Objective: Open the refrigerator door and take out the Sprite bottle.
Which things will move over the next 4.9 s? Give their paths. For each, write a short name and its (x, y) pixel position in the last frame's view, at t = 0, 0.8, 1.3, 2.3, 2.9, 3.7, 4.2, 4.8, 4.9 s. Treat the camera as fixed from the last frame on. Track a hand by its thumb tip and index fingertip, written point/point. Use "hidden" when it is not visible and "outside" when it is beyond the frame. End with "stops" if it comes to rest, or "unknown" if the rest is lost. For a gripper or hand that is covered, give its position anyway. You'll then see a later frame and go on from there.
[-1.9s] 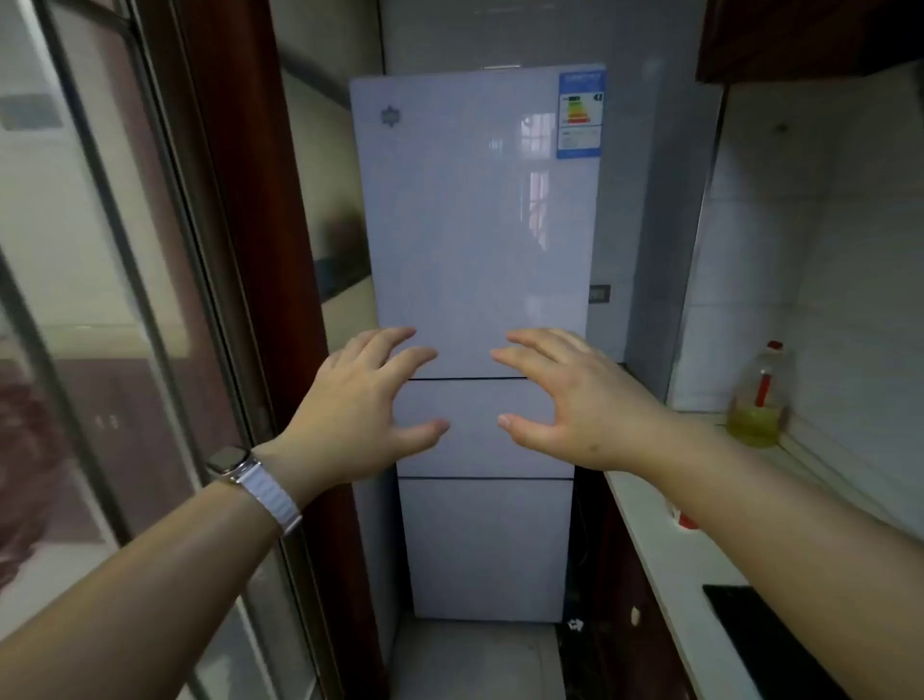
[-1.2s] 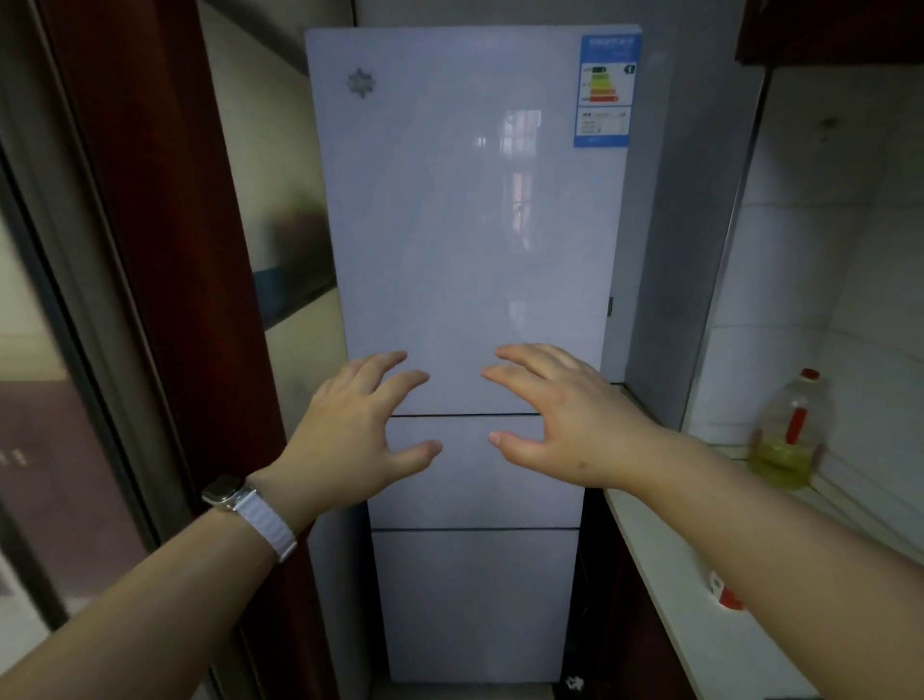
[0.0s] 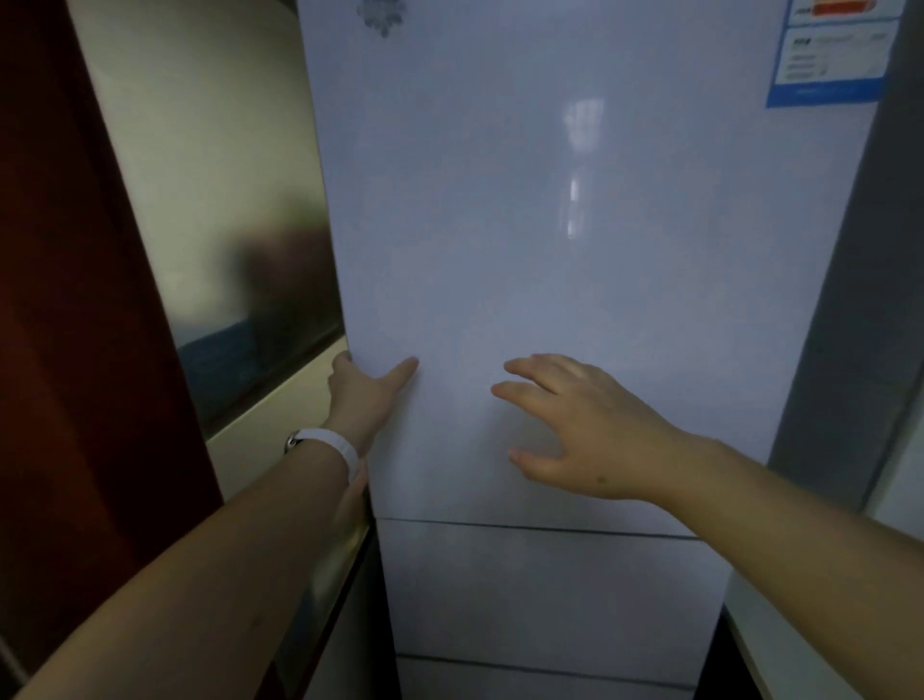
white upper refrigerator door: (577, 231) (570, 245) (563, 265) (694, 351) outside outside outside outside outside
left hand: (414, 355)/(353, 350) (409, 358)/(347, 348) (389, 416)/(292, 360) outside/(435, 620) unknown
right hand: (512, 453)/(496, 385) (471, 469)/(456, 401) (428, 542)/(428, 454) outside unknown

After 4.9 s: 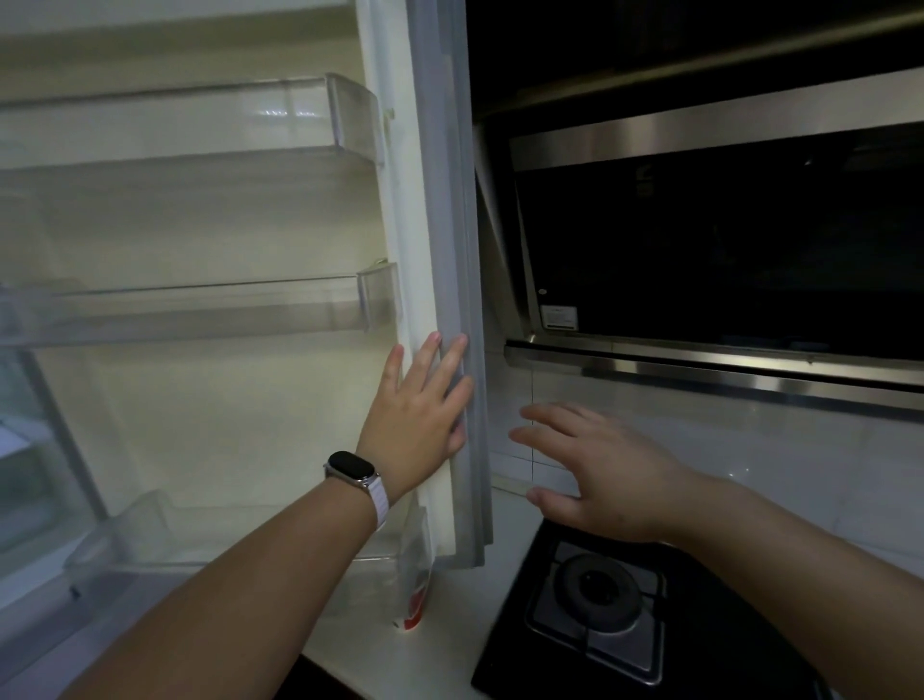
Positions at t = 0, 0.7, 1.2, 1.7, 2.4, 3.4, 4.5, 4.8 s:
white upper refrigerator door: (238, 296) (101, 347) stops
left hand: (451, 420)/(453, 382) (328, 556)/(314, 493) outside outside outside outside outside outside
right hand: (525, 491)/(504, 421) (429, 566)/(386, 480) outside/(74, 664) outside outside outside outside outside

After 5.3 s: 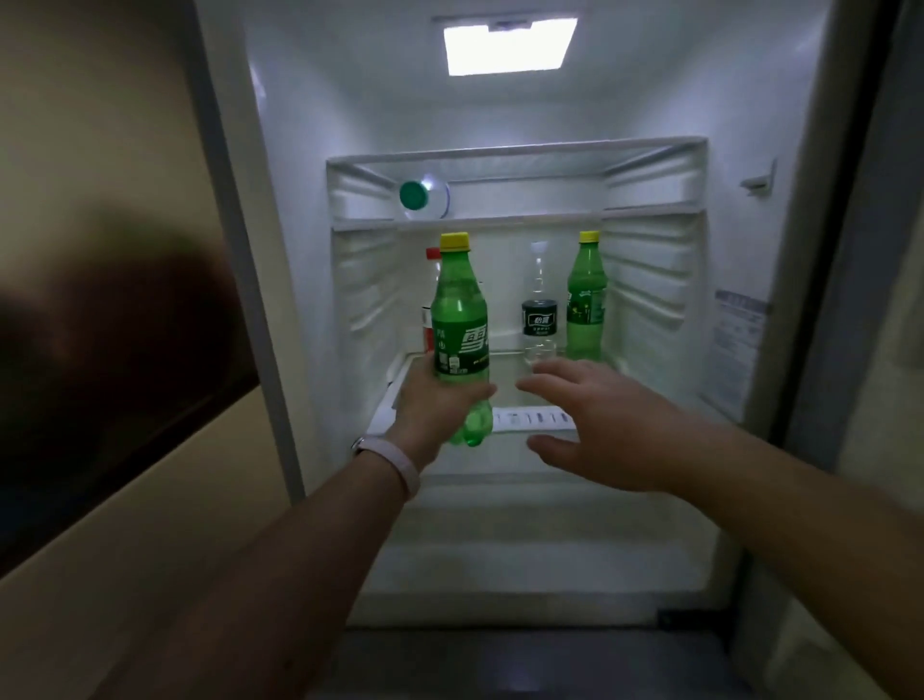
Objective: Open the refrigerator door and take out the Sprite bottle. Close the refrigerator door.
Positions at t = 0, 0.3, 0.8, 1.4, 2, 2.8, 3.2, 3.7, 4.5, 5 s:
white upper refrigerator door: (873, 361) (873, 361) (873, 361) (873, 361) (873, 361) outside outside outside outside (850, 551)
green Sprite bottle: (461, 342) (454, 362) (465, 511) outside hidden hidden hidden hidden hidden hidden
yellow bottle cap: (455, 241) (449, 244) (462, 330) hidden hidden hidden hidden hidden hidden hidden
left hand: (496, 388)/(480, 366) (486, 419)/(471, 389) (513, 622)/(489, 533) outside unknown
right hand: (523, 439)/(509, 373) (525, 476)/(516, 400) outside/(542, 600) unknown

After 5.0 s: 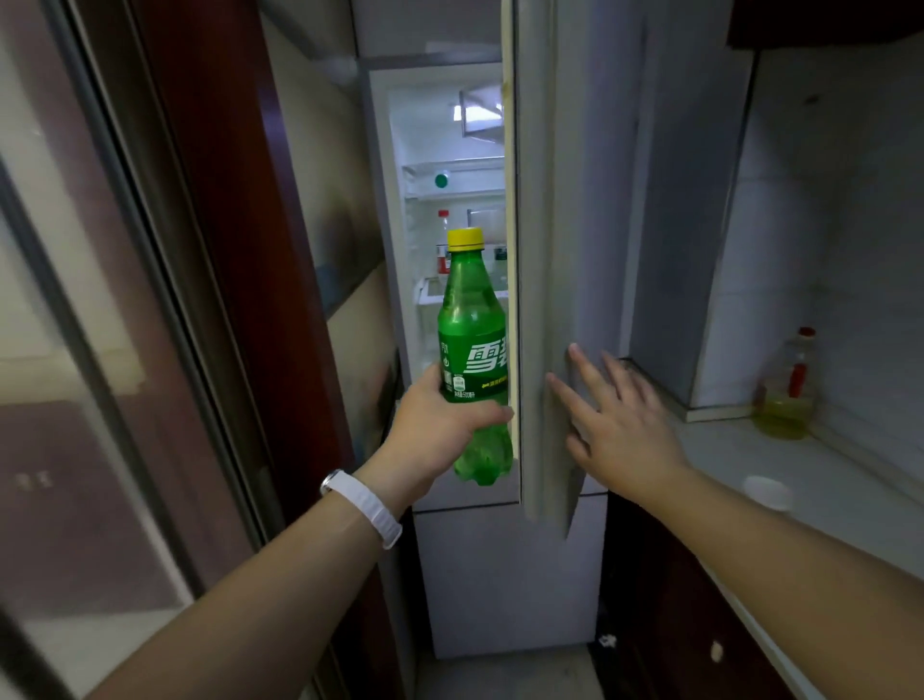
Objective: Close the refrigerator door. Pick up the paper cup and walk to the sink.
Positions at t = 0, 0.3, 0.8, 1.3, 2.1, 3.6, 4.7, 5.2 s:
white upper refrigerator door: (570, 260) (559, 250) (532, 229) (507, 239) (492, 241) (598, 363) stops
green Sprite bottle: (475, 358) (433, 360) (424, 342) (423, 328) (426, 322) (496, 313) (650, 353) (698, 409)
yellow bottle cap: (465, 238) (413, 250) (403, 247) (405, 250) (411, 257) (488, 255) (660, 299) (708, 362)
left hand: (513, 415)/(486, 375) (471, 411)/(452, 379) (455, 381)/(436, 351) (451, 361)/(436, 338) (452, 347)/(432, 333) (514, 333)/(502, 316) (662, 381)/(658, 363) (712, 435)/(704, 421)
right hand: (571, 440)/(557, 374) (519, 434)/(505, 367) (492, 374)/(496, 313) (487, 362)/(482, 311) (485, 342)/(474, 300) (522, 289)/(518, 276) (712, 379)/(725, 369) (774, 484)/(803, 481)

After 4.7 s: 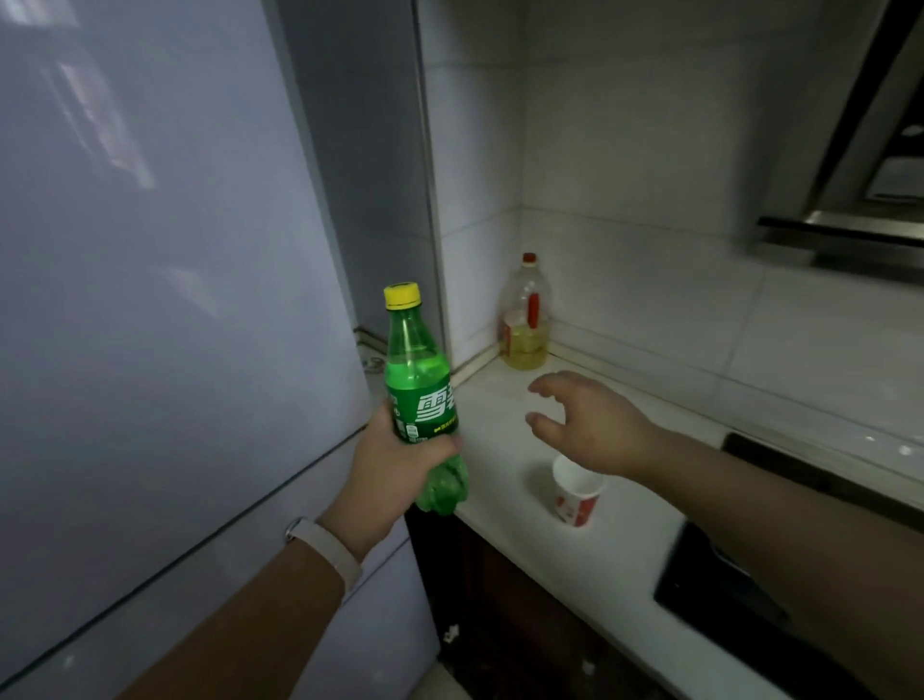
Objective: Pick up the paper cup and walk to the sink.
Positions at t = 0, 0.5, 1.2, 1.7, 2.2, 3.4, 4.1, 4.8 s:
green Sprite bottle: (422, 400) (496, 430) (514, 446) (516, 434) (541, 418) outside hidden hidden
red and white paper cup: (576, 491) (576, 491) (581, 482) (590, 473) (637, 451) hidden hidden hidden
yellow bottle cap: (401, 294) (484, 354) (499, 387) (501, 372) (540, 347) outside hidden hidden
left hand: (460, 446)/(439, 412) (528, 464)/(507, 441) (547, 476)/(523, 455) (546, 463)/(524, 442) (565, 455)/(550, 429) outside unknown
right hand: (526, 412)/(528, 380) (604, 490)/(617, 461) (575, 515)/(586, 469) (584, 505)/(597, 465) (618, 481)/(651, 443) unknown

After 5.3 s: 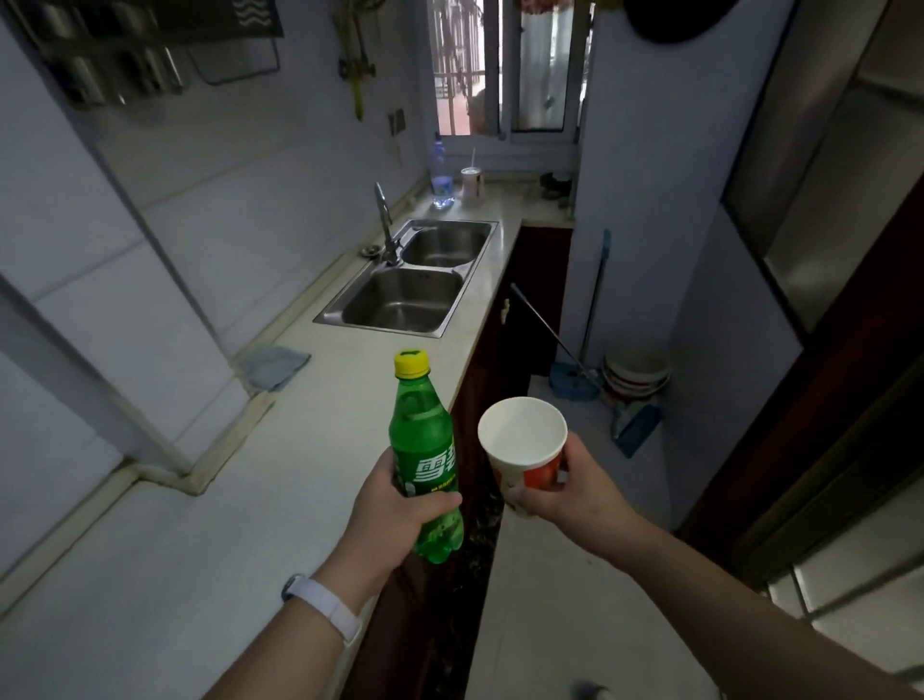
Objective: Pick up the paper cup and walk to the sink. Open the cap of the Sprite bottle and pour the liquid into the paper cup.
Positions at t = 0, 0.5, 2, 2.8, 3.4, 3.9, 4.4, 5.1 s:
green Sprite bottle: (426, 458) (456, 367) (246, 393) (245, 422) (219, 390) (238, 364) (239, 365) (238, 379)
red and white paper cup: (523, 449) (574, 336) (315, 350) (314, 401) stops
yellow bottle cap: (411, 362) (420, 290) (180, 357) (182, 402) (145, 348) (207, 282) (195, 286) (191, 295)
left hand: (460, 502)/(434, 455) (492, 395)/(467, 369) (287, 389)/(244, 390) (287, 419)/(242, 417) (261, 387)/(215, 382) (275, 364)/(232, 365) (275, 361)/(231, 367) (277, 376)/(228, 372)
right hand: (509, 490)/(536, 422) (560, 376)/(565, 327) (330, 379)/(314, 354) (338, 424)/(312, 409) (308, 349)/(290, 344) (183, 264)/(212, 281) (173, 291)/(216, 290) (182, 304)/(196, 295)

